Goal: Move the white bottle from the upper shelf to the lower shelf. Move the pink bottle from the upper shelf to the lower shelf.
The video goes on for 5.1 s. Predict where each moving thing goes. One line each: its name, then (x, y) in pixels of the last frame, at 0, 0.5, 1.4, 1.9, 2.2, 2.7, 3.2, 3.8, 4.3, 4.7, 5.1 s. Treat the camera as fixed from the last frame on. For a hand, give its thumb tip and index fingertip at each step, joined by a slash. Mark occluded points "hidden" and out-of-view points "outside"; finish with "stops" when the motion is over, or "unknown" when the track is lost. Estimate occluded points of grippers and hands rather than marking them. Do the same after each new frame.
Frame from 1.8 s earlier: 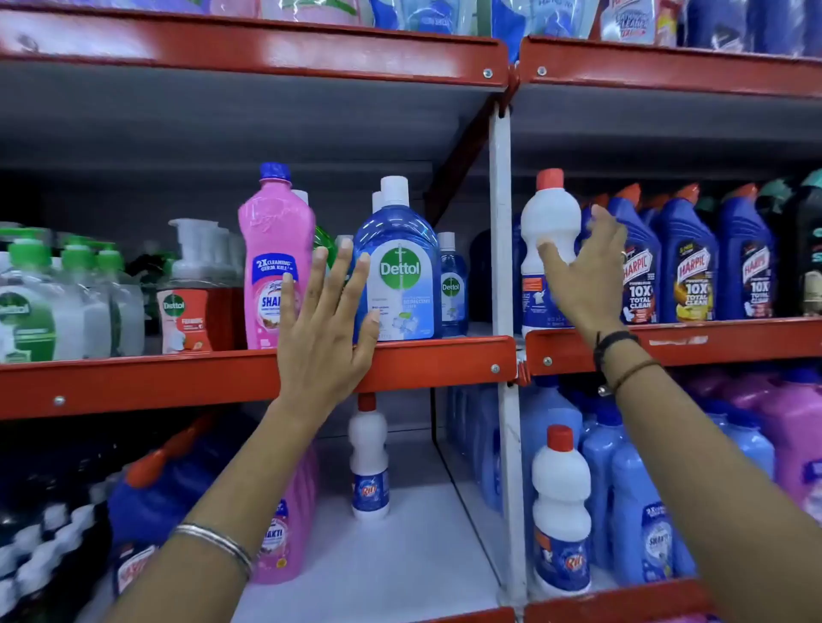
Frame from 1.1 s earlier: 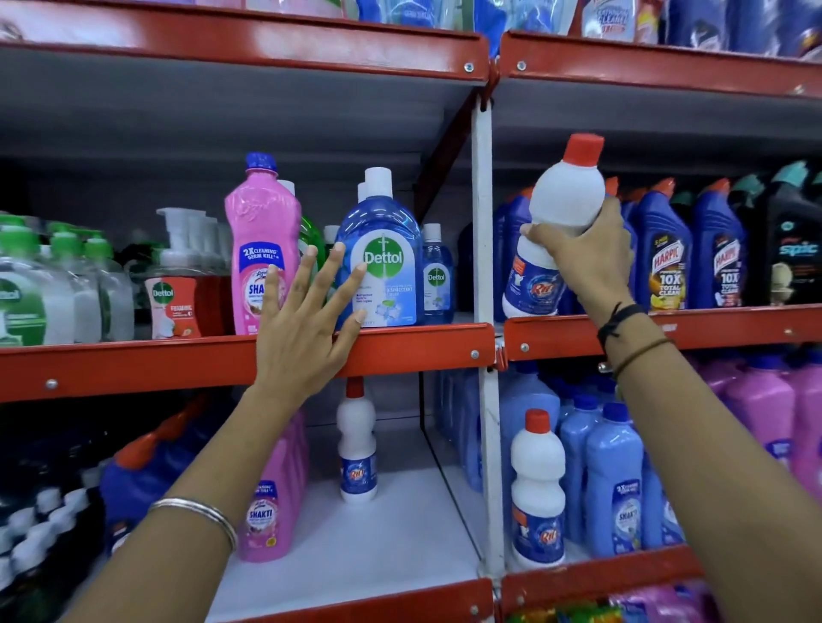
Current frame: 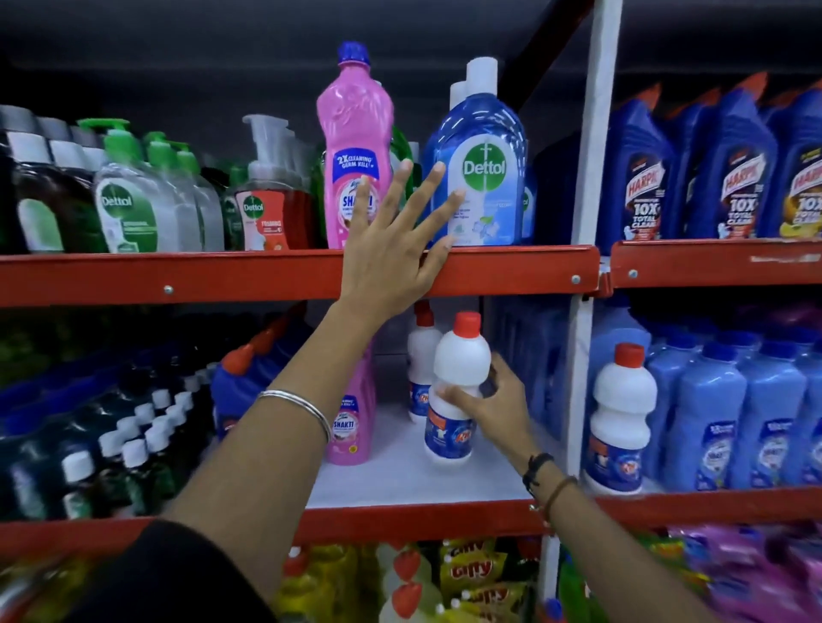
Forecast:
white bottle with red cap: (457, 388) (427, 390) (417, 393) stops
white bottle with red cap: (620, 420) (620, 420) (620, 420) (621, 420) (632, 403) (461, 415) (437, 418) (428, 425) stops
pink bottle with blue cap: (355, 148) (355, 148) (355, 148) (355, 148) (355, 148) (355, 148) (355, 148) (355, 148) (354, 148) (397, 110) (356, 316)
left hand: (447, 234)/(453, 187) (449, 234)/(454, 187) (450, 233)/(456, 187) (451, 233)/(453, 185) (450, 231)/(454, 185) (445, 233)/(452, 185) (446, 235)/(452, 188) (289, 227)/(269, 170) (276, 241)/(263, 187) (279, 244)/(269, 191) (282, 250)/(271, 197)
right hand: (439, 391)/(463, 355) (406, 383)/(436, 368) (612, 391)/(662, 371) (600, 420)/(636, 397) (603, 404)/(663, 376) (438, 416)/(483, 382) (417, 414)/(459, 391) (401, 248)/(429, 231) (310, 181)/(391, 143) (329, 149)/(443, 109) (300, 349)/(407, 300)

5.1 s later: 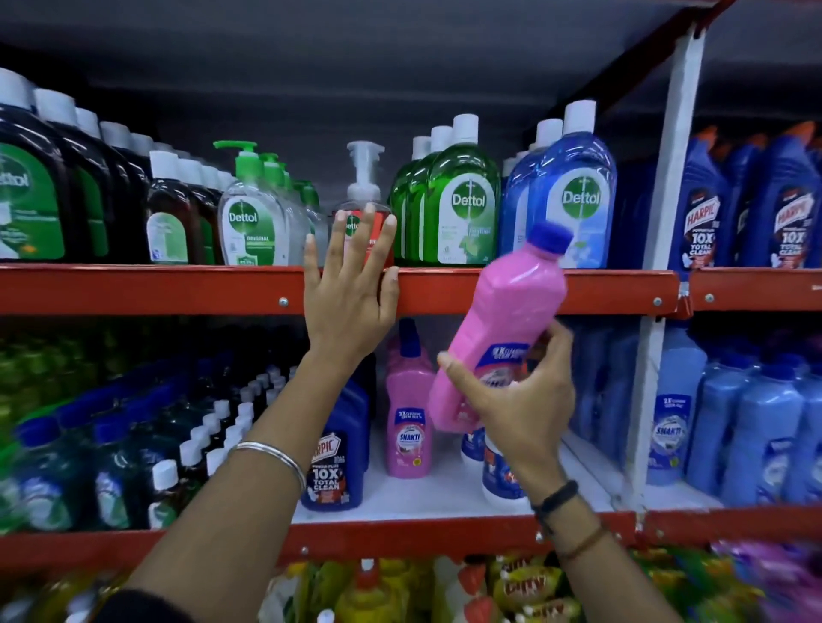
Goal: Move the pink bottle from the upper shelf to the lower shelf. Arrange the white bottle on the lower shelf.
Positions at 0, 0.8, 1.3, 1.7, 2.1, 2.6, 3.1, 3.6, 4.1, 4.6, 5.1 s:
white bottle with red cap: (473, 443) (473, 443) (473, 443) (473, 443) (473, 443) (473, 443) (473, 443) (476, 391) stops
white bottle with red cap: (501, 473) (501, 473) (501, 473) (501, 473) (501, 473) (513, 426) (505, 423) stops
pink bottle with blue cap: (501, 330) (414, 429) stops
left hand: (392, 266)/(384, 217) (389, 267)/(386, 219) (391, 273)/(389, 228) (481, 423)/(486, 385) (489, 442)/(496, 417) (478, 442)/(490, 418) (527, 469)/(490, 425) (523, 468)/(485, 424) (521, 469)/(483, 427) (520, 467)/(482, 425) (517, 457)/(484, 420)
right hand: (441, 360)/(526, 317) (378, 448)/(435, 416) (415, 456)/(450, 425) (579, 442)/(550, 434) (574, 441)/(533, 441) (565, 440)/(525, 442) (534, 374)/(532, 368) (483, 360)/(475, 350) (489, 354)/(486, 348) (485, 353)/(486, 347) (536, 351)/(523, 353)

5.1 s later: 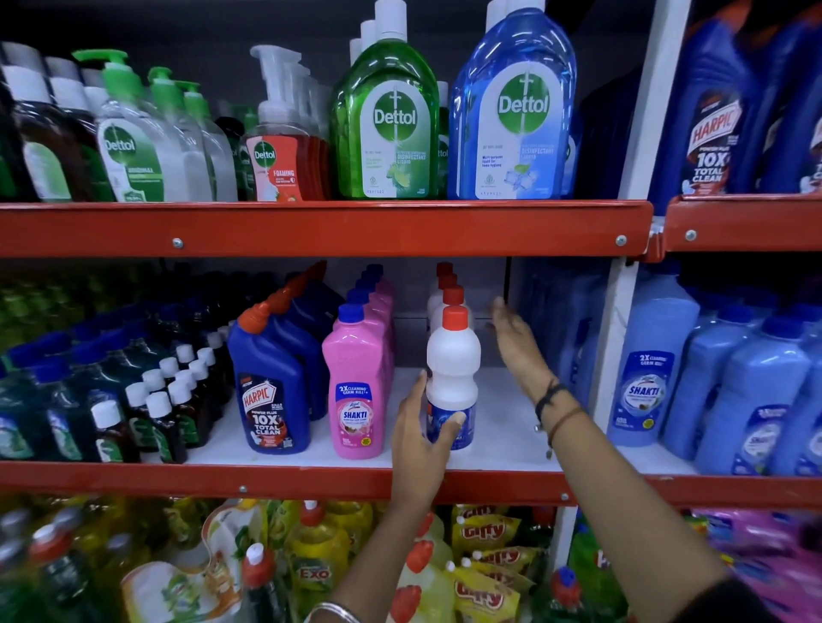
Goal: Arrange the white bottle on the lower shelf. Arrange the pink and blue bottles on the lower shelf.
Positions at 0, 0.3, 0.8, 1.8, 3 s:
left hand: (459, 412)/(427, 373) (411, 397)/(430, 376) (410, 391)/(442, 376) (302, 395)/(324, 369) (209, 387)/(222, 354)
right hand: (495, 300)/(488, 302) (512, 384)/(476, 386) (517, 389)/(479, 389) (400, 391)/(383, 376) (268, 396)/(301, 373)

